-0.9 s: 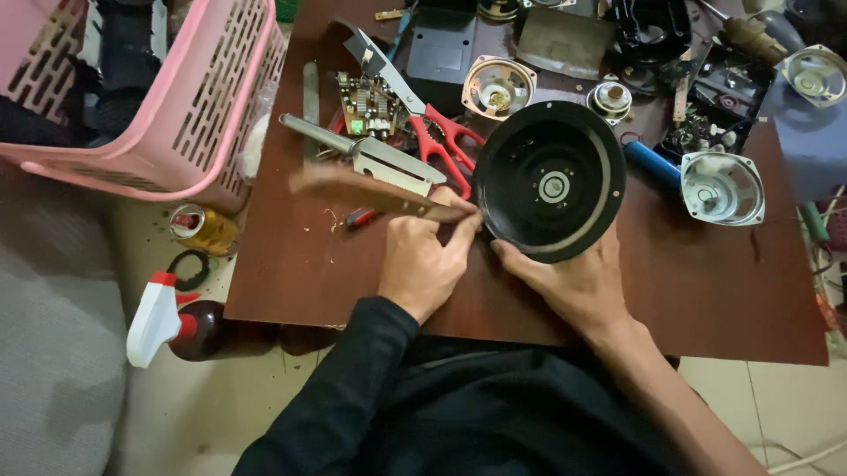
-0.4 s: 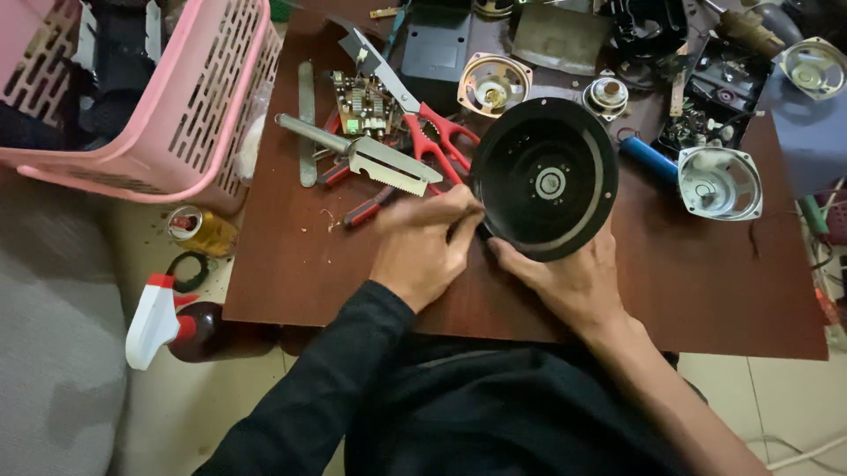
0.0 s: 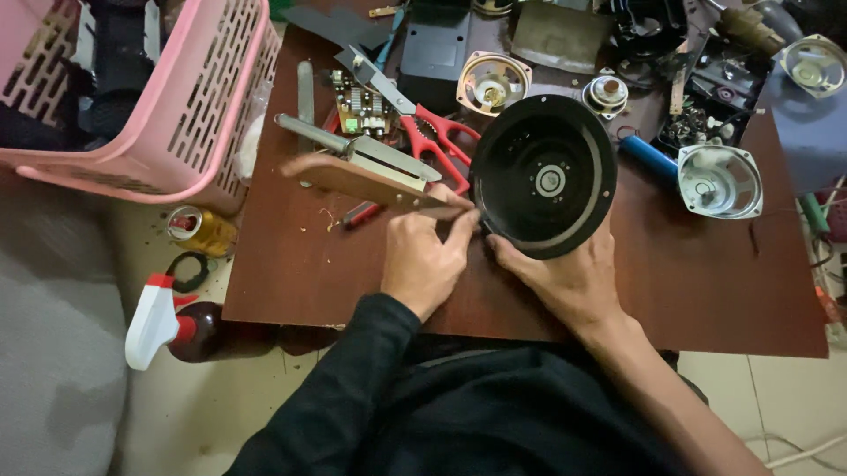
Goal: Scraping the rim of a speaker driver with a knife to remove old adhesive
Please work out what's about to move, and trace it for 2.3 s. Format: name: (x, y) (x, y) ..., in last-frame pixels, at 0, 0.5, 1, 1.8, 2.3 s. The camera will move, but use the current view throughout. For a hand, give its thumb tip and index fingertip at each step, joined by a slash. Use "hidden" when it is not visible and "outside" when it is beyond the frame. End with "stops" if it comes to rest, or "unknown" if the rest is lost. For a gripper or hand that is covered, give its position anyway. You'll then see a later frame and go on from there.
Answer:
wooden-handled knife: (379, 186) (378, 161) (387, 185) (394, 153) (379, 176)
large black speaker driver frame: (544, 176) (543, 177) (547, 172) (547, 172) (574, 182)
left hand: (476, 214)/(476, 211) (468, 204)/(467, 199) (473, 205)/(476, 206) (472, 186)/(470, 184) (490, 182)/(488, 176)
right hand: (501, 239)/(564, 176) (507, 236)/(565, 179) (500, 232)/(572, 171) (498, 228)/(590, 159) (519, 247)/(609, 171)

